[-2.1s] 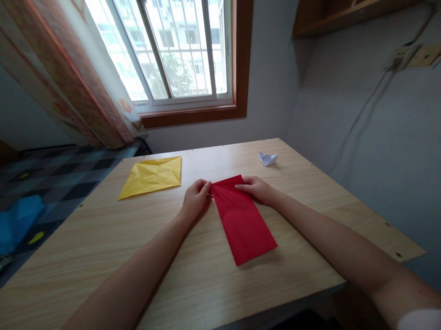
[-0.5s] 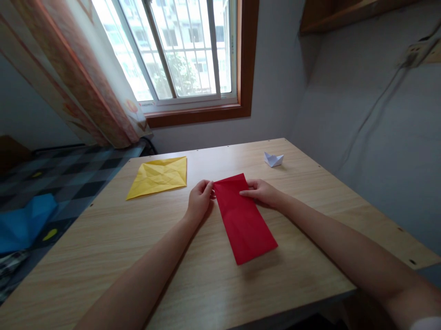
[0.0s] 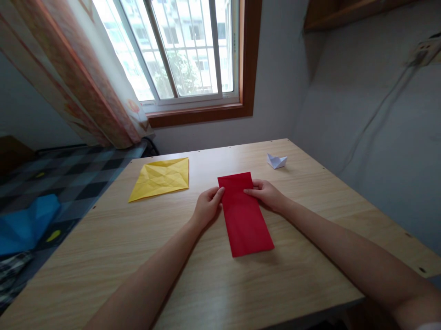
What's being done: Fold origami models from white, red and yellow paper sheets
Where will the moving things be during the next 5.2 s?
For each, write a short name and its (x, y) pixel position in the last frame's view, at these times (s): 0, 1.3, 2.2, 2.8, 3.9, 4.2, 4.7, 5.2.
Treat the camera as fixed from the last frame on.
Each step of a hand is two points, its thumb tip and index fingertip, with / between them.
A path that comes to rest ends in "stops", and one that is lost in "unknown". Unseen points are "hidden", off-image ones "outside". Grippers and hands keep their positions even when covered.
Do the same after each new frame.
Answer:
red paper sheet: (243, 212) (243, 188) (247, 179) (249, 178) (241, 202) (243, 205) (241, 209) (243, 216)
left hand: (226, 189)/(225, 200) (231, 194)/(230, 204) (234, 197)/(225, 210) (235, 200)/(224, 211) (230, 192)/(232, 197) (231, 193)/(233, 199) (231, 193)/(233, 196) (234, 198)/(236, 202)
right hand: (244, 192)/(238, 186) (248, 183)/(243, 181) (251, 177)/(248, 176) (253, 175)/(250, 174) (246, 188)/(239, 190) (246, 190)/(239, 190) (245, 195)/(237, 195) (245, 194)/(237, 189)

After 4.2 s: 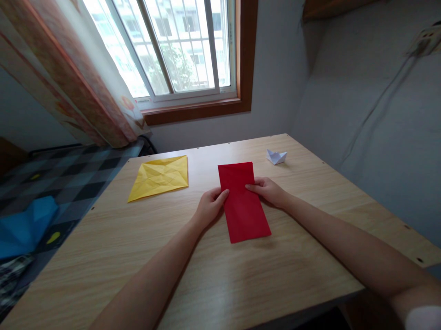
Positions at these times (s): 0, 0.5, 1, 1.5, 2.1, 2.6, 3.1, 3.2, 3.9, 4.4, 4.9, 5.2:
red paper sheet: (243, 202) (241, 206) (243, 213) (244, 218) (244, 218) (251, 217) (251, 226) (251, 226) (244, 227) stops
right hand: (246, 187)/(239, 187) (245, 192)/(237, 192) (245, 191)/(237, 186) (245, 194)/(237, 190) (245, 186)/(238, 186) (247, 181)/(243, 184) (243, 188)/(240, 193) stops

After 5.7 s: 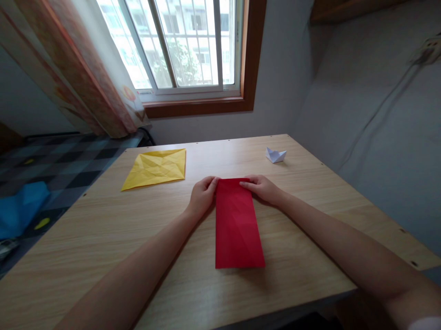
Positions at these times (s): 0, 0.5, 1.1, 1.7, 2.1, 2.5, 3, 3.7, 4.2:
red paper sheet: (236, 219) (236, 219) (239, 219) (238, 219) (239, 218) (239, 218) (239, 214) (235, 202) (232, 204)
left hand: (221, 178)/(223, 186) (221, 178)/(220, 184) (222, 178)/(221, 183) (221, 178)/(221, 185) (215, 173)/(217, 180) (220, 176)/(218, 186) (224, 179)/(222, 188) (215, 174)/(215, 180) (216, 173)/(217, 179)

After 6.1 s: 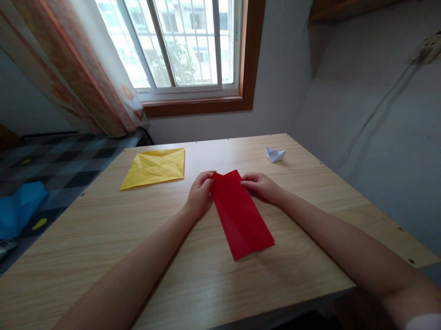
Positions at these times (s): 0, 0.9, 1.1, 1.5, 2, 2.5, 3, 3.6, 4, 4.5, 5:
red paper sheet: (239, 211) (246, 203) (248, 205) (245, 207) (244, 208) (243, 210) (242, 213) (242, 216) stops
left hand: (215, 181)/(217, 175) (185, 169)/(186, 168) (224, 181)/(223, 175) (242, 207)/(240, 194) (240, 209)/(234, 189) (239, 210)/(234, 189) (236, 208)/(235, 190) (236, 209)/(233, 190) (235, 209)/(233, 186) (236, 209)/(236, 189) (238, 207)/(237, 191)
right hand: (239, 185)/(237, 186) (254, 170)/(254, 173) (253, 170)/(253, 174) (252, 170)/(252, 175) (248, 178)/(245, 175) (250, 179)/(246, 176) (248, 184)/(245, 177) (255, 192)/(239, 187) (255, 193)/(240, 193) (256, 196)/(241, 194) (253, 201)/(241, 196)

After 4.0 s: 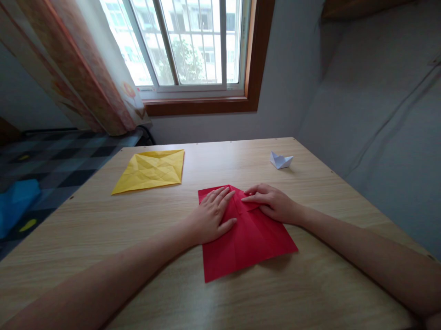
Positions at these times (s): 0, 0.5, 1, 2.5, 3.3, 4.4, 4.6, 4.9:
red paper sheet: (243, 229) (242, 229) (243, 230) (240, 228) (235, 221) (238, 225) (241, 212) (241, 209)
left hand: (236, 221)/(235, 194) (237, 221)/(238, 198) (239, 219)/(239, 200) (238, 211)/(237, 192) (233, 204)/(231, 188) (231, 201)/(235, 191) (224, 190)/(226, 179) (222, 189)/(212, 170)
right hand: (259, 204)/(242, 203) (260, 207)/(243, 204) (256, 213)/(243, 207) (251, 199)/(243, 202) (256, 194)/(260, 203) (249, 209)/(240, 204) (251, 203)/(244, 198) (251, 201)/(244, 196)

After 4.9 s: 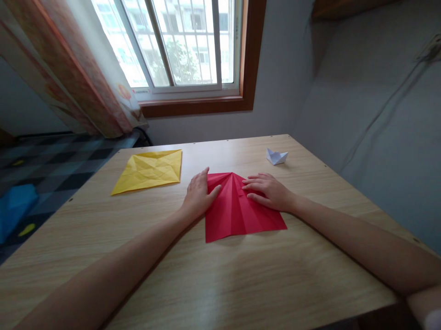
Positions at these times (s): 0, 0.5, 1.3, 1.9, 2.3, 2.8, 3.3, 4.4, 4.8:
red paper sheet: (239, 204) (239, 204) (240, 205) (240, 206) (240, 207) (240, 208) (240, 210) (242, 223) (242, 224)
left hand: (220, 186)/(210, 168) (216, 186)/(207, 169) (220, 190)/(221, 172) (219, 196)/(234, 182) (222, 197)/(236, 190) (224, 198)/(238, 191) (226, 203)/(237, 197) (231, 205)/(234, 203) (230, 208)/(233, 201)
right hand: (249, 196)/(242, 192) (248, 196)/(242, 192) (249, 196)/(242, 192) (249, 196)/(242, 192) (249, 196)/(242, 192) (249, 196)/(242, 192) (250, 196)/(243, 194) (250, 201)/(245, 200) (249, 201)/(244, 200)

